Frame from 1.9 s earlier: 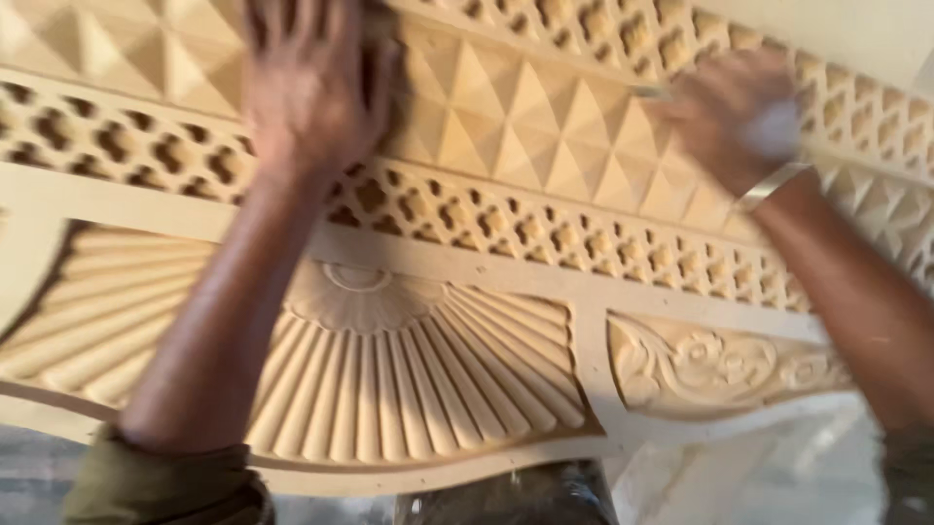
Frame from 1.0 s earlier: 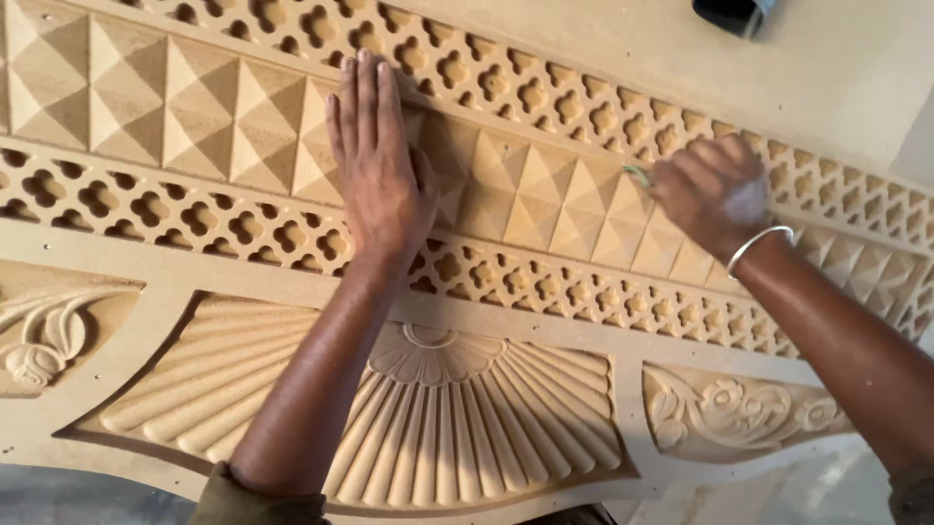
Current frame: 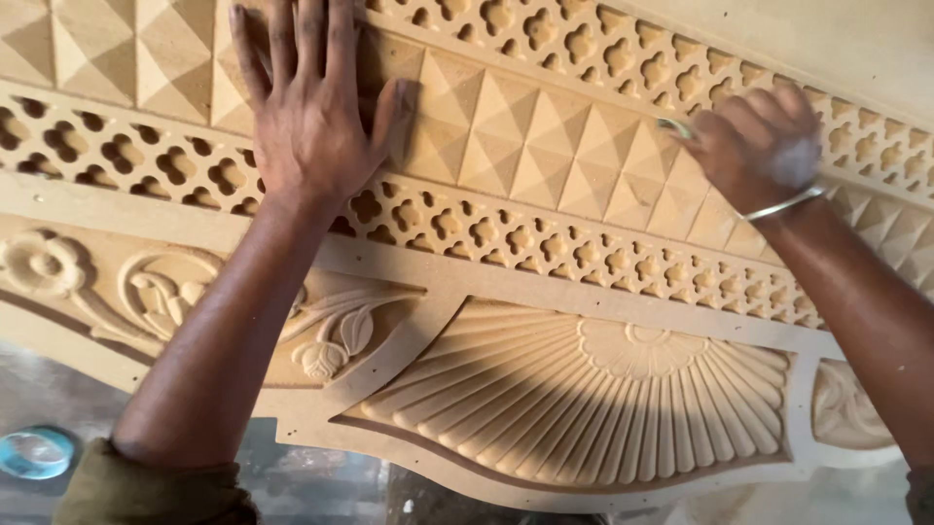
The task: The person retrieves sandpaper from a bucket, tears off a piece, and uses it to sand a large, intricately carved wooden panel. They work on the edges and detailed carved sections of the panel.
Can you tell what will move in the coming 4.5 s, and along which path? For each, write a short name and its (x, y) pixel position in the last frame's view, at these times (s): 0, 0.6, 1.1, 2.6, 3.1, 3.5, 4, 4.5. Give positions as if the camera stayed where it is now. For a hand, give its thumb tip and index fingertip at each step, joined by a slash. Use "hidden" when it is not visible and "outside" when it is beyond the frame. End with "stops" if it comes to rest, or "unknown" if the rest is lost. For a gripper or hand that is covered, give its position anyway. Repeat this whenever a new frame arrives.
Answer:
small folded green sandpaper piece: (673, 130) (560, 85) (413, 39) hidden (254, 154) (239, 140) (217, 120) hidden
left hand: (401, 75)/outside (364, 76)/outside outside outside outside outside outside outside
right hand: (659, 131)/(686, 128) (536, 88)/(555, 73) (409, 44)/(425, 35) outside (281, 165)/(251, 129) (158, 106)/(141, 90) (199, 115)/(174, 98) (52, 69)/(28, 54)

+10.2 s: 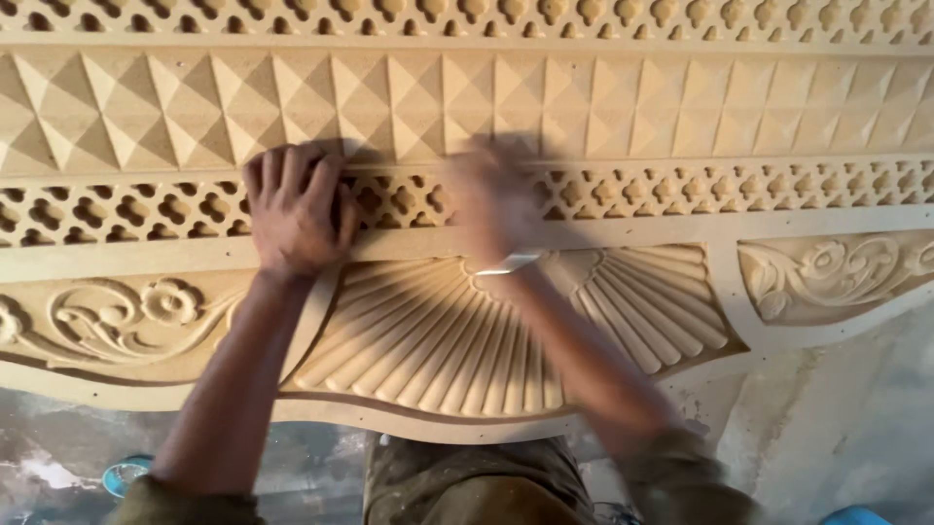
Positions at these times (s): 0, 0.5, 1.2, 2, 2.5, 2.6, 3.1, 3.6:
small folded green sandpaper piece: hidden hidden hidden hidden (815, 164) (846, 160) outside hidden
left hand: (344, 194)/(336, 161) (448, 183)/(440, 158) (636, 172)/(638, 148) (742, 162)/(752, 134) (794, 180)/(800, 145) (787, 179)/(797, 145) (831, 174)/(834, 144) outside
right hand: (476, 178)/(469, 168) (577, 170)/(570, 146) (800, 158)/(803, 146) (812, 172)/(810, 154) (869, 167)/(869, 150) (914, 166)/(909, 148) outside outside

